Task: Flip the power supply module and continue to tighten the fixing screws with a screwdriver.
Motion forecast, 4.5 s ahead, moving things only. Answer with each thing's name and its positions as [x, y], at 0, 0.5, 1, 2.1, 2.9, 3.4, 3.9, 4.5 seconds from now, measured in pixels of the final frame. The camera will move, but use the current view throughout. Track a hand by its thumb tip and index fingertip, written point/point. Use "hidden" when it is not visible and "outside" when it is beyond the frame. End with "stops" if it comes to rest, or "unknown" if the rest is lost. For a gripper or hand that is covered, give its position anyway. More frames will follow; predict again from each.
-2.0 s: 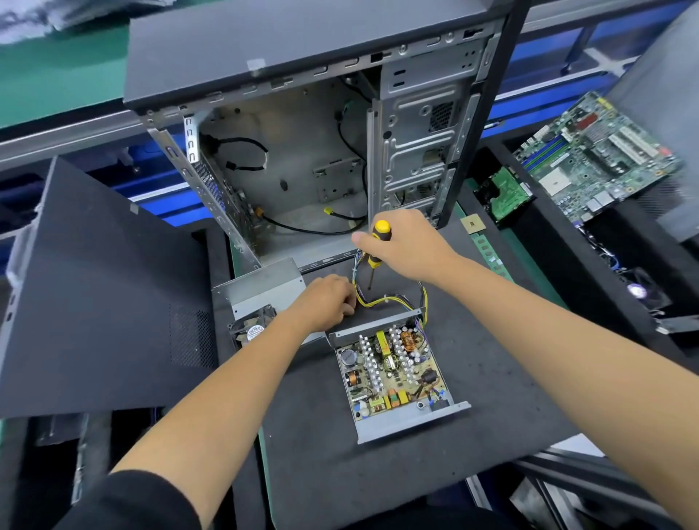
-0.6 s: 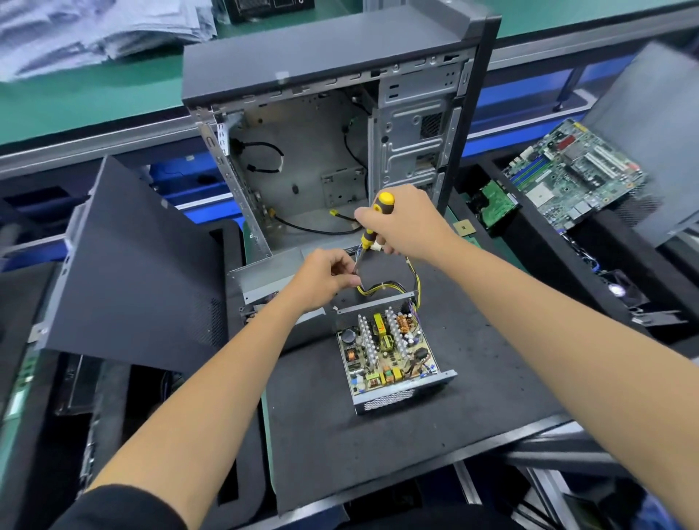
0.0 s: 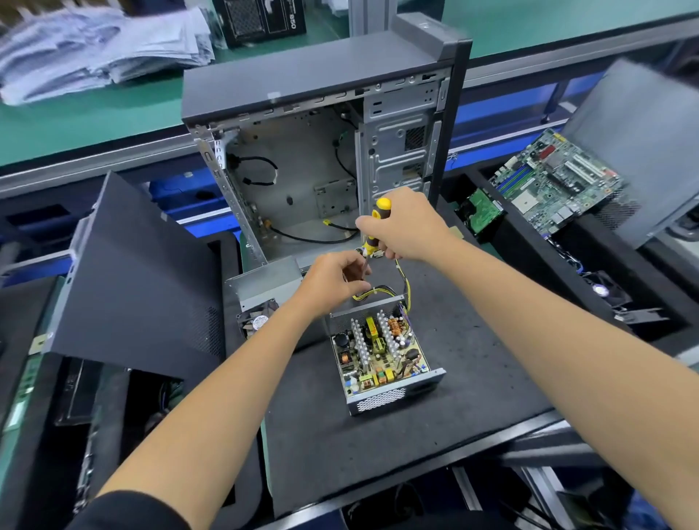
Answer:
yellow and black screwdriver: [372, 239] [408, 240] [436, 251] [448, 272] [442, 277] [423, 278] [415, 288] [413, 286]
left hand: [368, 285]/[365, 276] [387, 282]/[392, 264] [390, 288]/[413, 278] [411, 307]/[413, 296] [395, 297]/[409, 299] [391, 315]/[381, 310] [392, 312]/[397, 314] [393, 308]/[389, 315]
right hand: [362, 217]/[376, 227] [405, 217]/[421, 224] [428, 228]/[448, 234] [440, 252]/[462, 253] [433, 255]/[454, 257] [420, 263]/[437, 268] [411, 273]/[426, 276] [406, 281]/[427, 280]

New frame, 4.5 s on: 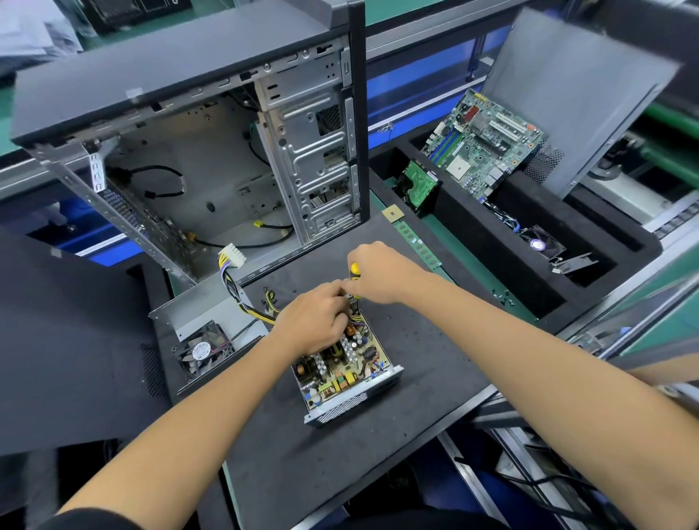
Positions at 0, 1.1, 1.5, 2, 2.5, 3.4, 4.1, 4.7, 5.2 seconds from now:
yellow and black screwdriver: [355, 282] hidden hidden [349, 299] stops
right hand: [347, 278]/[368, 274] [352, 287]/[347, 280] [348, 280]/[349, 285] [354, 276]/[347, 275] [355, 273]/[352, 273] [356, 274]/[354, 276] [359, 279]/[358, 268] [362, 277]/[358, 277] [364, 282]/[350, 268]

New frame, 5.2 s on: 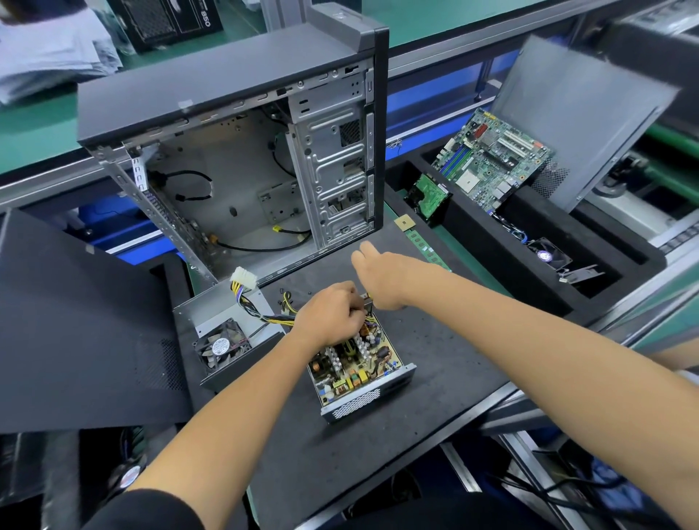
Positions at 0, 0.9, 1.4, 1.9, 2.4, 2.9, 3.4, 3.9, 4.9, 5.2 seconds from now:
yellow and black screwdriver: [367, 297] [366, 297] [369, 295] [372, 284] [342, 242] [345, 246] [348, 239] [357, 236] [371, 275] [386, 302]
left hand: [354, 311]/[355, 320] [355, 311]/[357, 317] [357, 311]/[358, 315] [351, 307]/[354, 317] [285, 280]/[293, 289] [309, 285]/[308, 284] [322, 257]/[330, 268] [333, 281]/[336, 277] [372, 320]/[363, 319] [391, 345]/[381, 340]
right hand: [380, 282]/[367, 269] [364, 277]/[374, 271] [377, 278]/[373, 277] [365, 287]/[371, 280] [330, 231]/[339, 230] [333, 240]/[338, 238] [341, 219]/[356, 225] [351, 199]/[369, 210] [351, 258]/[371, 249] [369, 281]/[394, 278]

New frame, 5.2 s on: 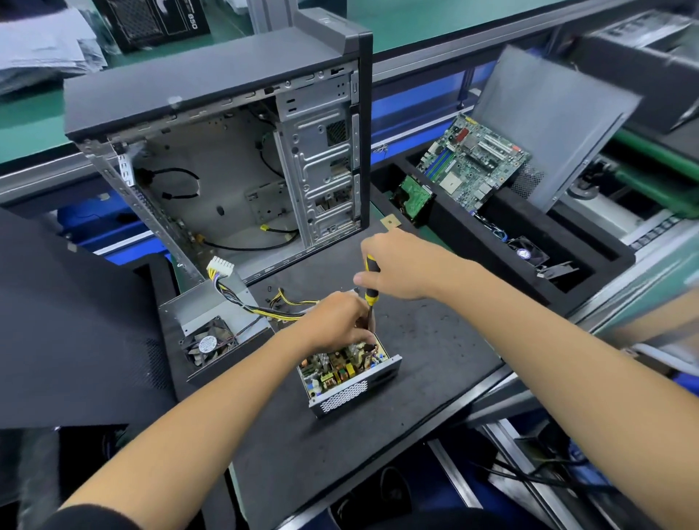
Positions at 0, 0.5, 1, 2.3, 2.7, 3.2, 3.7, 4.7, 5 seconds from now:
yellow and black screwdriver: [371, 293] [390, 308] [390, 315] [388, 317] [388, 318] [387, 317] hidden hidden [380, 331]
left hand: [377, 337]/[367, 332] [390, 349]/[387, 347] [378, 342]/[390, 350] [384, 337]/[387, 331] [385, 334]/[386, 329] [383, 335]/[385, 331] [377, 339]/[375, 337] [369, 352]/[376, 334] [367, 353]/[376, 335]
right hand: [354, 273]/[379, 269] [376, 289]/[396, 287] [377, 300]/[395, 296] [378, 313]/[390, 304] [377, 314]/[389, 304] [374, 313]/[388, 306] [366, 315]/[380, 304] [370, 309]/[374, 308] [379, 314]/[371, 310]

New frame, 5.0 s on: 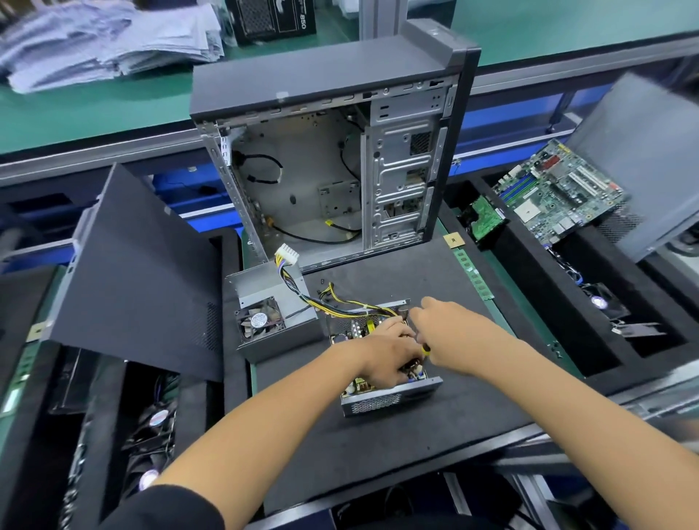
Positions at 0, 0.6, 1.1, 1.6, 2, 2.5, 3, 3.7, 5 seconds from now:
yellow and black screwdriver: [426, 349] hidden hidden [428, 358] hidden hidden hidden [424, 354] [372, 299]
left hand: [407, 367]/[418, 352] [404, 369]/[423, 353] [403, 371]/[425, 354] [402, 370]/[426, 355] [401, 369]/[424, 355] [400, 370]/[426, 354] [398, 368]/[424, 353] [398, 370]/[415, 355] [359, 321]/[352, 303]
right hand: [428, 332]/[421, 326] [434, 325]/[428, 323] [428, 323]/[424, 322] [434, 334]/[431, 329] [421, 326]/[432, 333] [432, 336]/[424, 326] [423, 333]/[429, 326] [433, 336]/[421, 331] [371, 310]/[373, 299]

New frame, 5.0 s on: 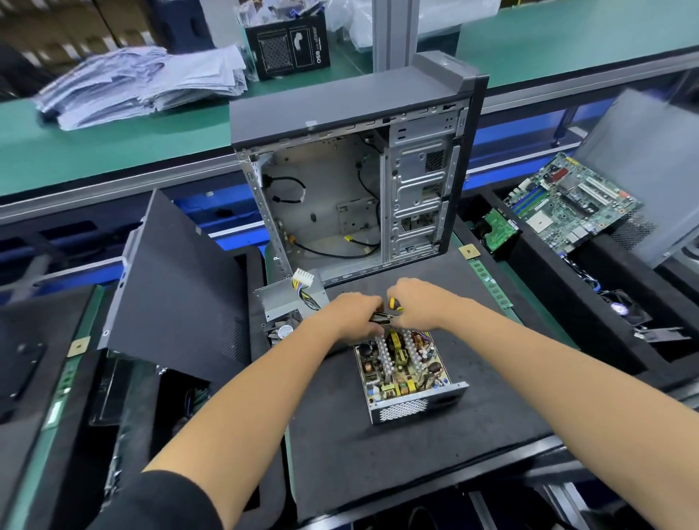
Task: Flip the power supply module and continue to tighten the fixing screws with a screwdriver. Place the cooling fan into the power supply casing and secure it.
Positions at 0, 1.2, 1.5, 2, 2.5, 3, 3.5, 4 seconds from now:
yellow and black screwdriver: [395, 307] [478, 313] [454, 297] [439, 298] [442, 295] [378, 278] [378, 290] [379, 279]
black cooling fan: [284, 330] [284, 330] [284, 330] [284, 330] [284, 330] [286, 330] [285, 332] [290, 301]
left hand: [383, 329]/[376, 313] [413, 310]/[402, 310] [409, 316]/[403, 315] [404, 312]/[398, 312] [399, 319]/[386, 318] [285, 319]/[278, 310] [293, 347]/[274, 318] [293, 296]/[277, 291]
right hand: [395, 317]/[397, 307] [443, 290]/[454, 300] [414, 289]/[426, 286] [413, 292]/[417, 294] [416, 301]/[408, 304] [373, 279]/[370, 290] [366, 292]/[364, 301] [364, 282]/[365, 291]

